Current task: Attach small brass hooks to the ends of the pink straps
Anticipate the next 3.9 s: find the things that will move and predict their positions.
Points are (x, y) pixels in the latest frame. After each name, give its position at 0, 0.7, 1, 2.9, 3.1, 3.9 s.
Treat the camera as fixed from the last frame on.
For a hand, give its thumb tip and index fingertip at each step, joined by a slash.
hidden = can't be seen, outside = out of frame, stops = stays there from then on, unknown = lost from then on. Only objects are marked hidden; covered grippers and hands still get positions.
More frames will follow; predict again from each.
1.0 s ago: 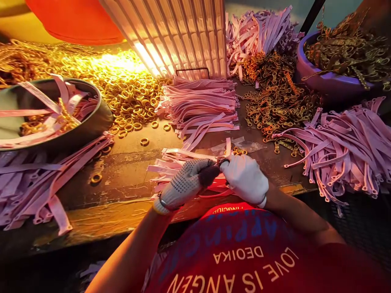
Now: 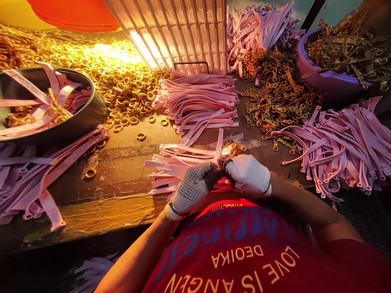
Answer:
pink strap: (219, 146) (201, 147) hidden hidden hidden hidden
pink strap: hidden hidden hidden (211, 122) (221, 125) (224, 142)
handful of brass rings: hidden (181, 173) (206, 167) (207, 125) hidden hidden
small brass hook: hidden hidden hidden hidden (243, 141) (227, 151)
left hand: (223, 171)/(220, 180) (197, 155)/(200, 160) (207, 143)/(224, 153) (218, 110)/(216, 115) (221, 114)/(222, 112) (226, 145)/(217, 158)
right hand: (230, 172)/(227, 170) (256, 134)/(258, 134) (265, 131)/(265, 128) unknown

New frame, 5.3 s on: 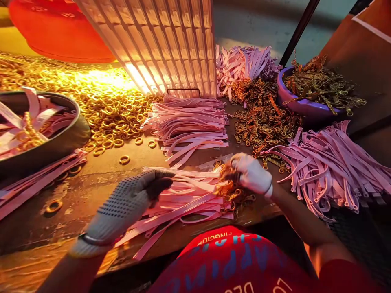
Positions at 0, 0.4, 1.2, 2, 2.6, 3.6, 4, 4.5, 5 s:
pink strap: (200, 145) (200, 145) (200, 145) (201, 146) hidden (201, 161) (214, 162) (211, 166) (183, 173)
small brass hook: hidden hidden (209, 179) (234, 162) (232, 164) (211, 184) (209, 180) (214, 185) hidden
left hand: (173, 180)/(174, 182) (190, 172)/(203, 171) (205, 188)/(201, 167) (217, 148)/(219, 149) unknown
right hand: (228, 171)/(229, 167) (244, 131)/(241, 132) (215, 187)/(210, 185) (235, 165)/(232, 166) (235, 170)/(229, 165) (214, 184)/(217, 190) (218, 190)/(210, 183) (224, 197)/(219, 191) unknown

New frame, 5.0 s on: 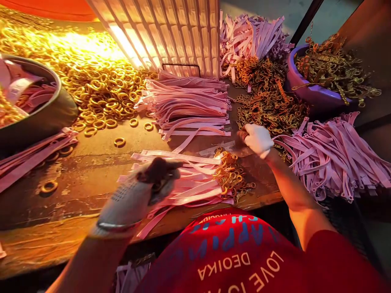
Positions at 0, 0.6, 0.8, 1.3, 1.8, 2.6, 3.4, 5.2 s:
handful of brass rings: hidden (191, 195) (192, 199) (191, 207) hidden hidden hidden hidden
small brass hook: hidden hidden hidden (238, 138) (216, 188) (221, 174) (233, 160) (232, 154)

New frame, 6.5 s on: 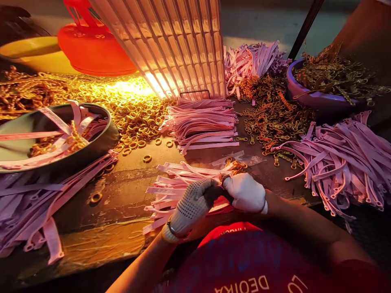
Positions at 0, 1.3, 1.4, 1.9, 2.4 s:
handful of brass rings: hidden hidden (186, 185) (198, 200) hidden
small brass hook: (224, 181) (236, 167) hidden hidden hidden
small brass hook: hidden hidden (240, 138) (240, 141) (224, 190)
left hand: (221, 186)/(218, 199) (183, 174)/(185, 173) (189, 168)/(200, 174) (208, 181)/(210, 179) (221, 185)/(219, 195)
right hand: (231, 194)/(225, 187) (237, 159)/(236, 156) (244, 142)/(241, 139) (245, 144)/(241, 142) (229, 193)/(228, 192)

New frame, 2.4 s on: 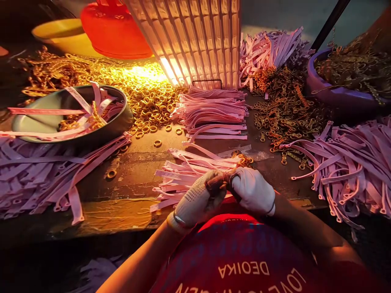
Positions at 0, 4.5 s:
left hand: (225, 176)/(222, 186) (211, 178)/(218, 162)

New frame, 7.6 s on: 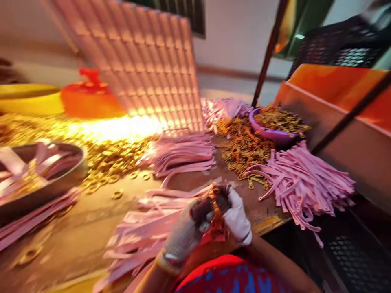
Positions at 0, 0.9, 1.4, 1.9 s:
small brass hook: (216, 203) (205, 197) (209, 180) (217, 174)
left hand: (211, 199)/(214, 204) (202, 196)/(197, 205) (204, 177)/(203, 186) (205, 169)/(204, 174)
right hand: (213, 200)/(210, 192) (212, 204)/(211, 204) (209, 183)/(212, 189) (217, 178)/(212, 175)

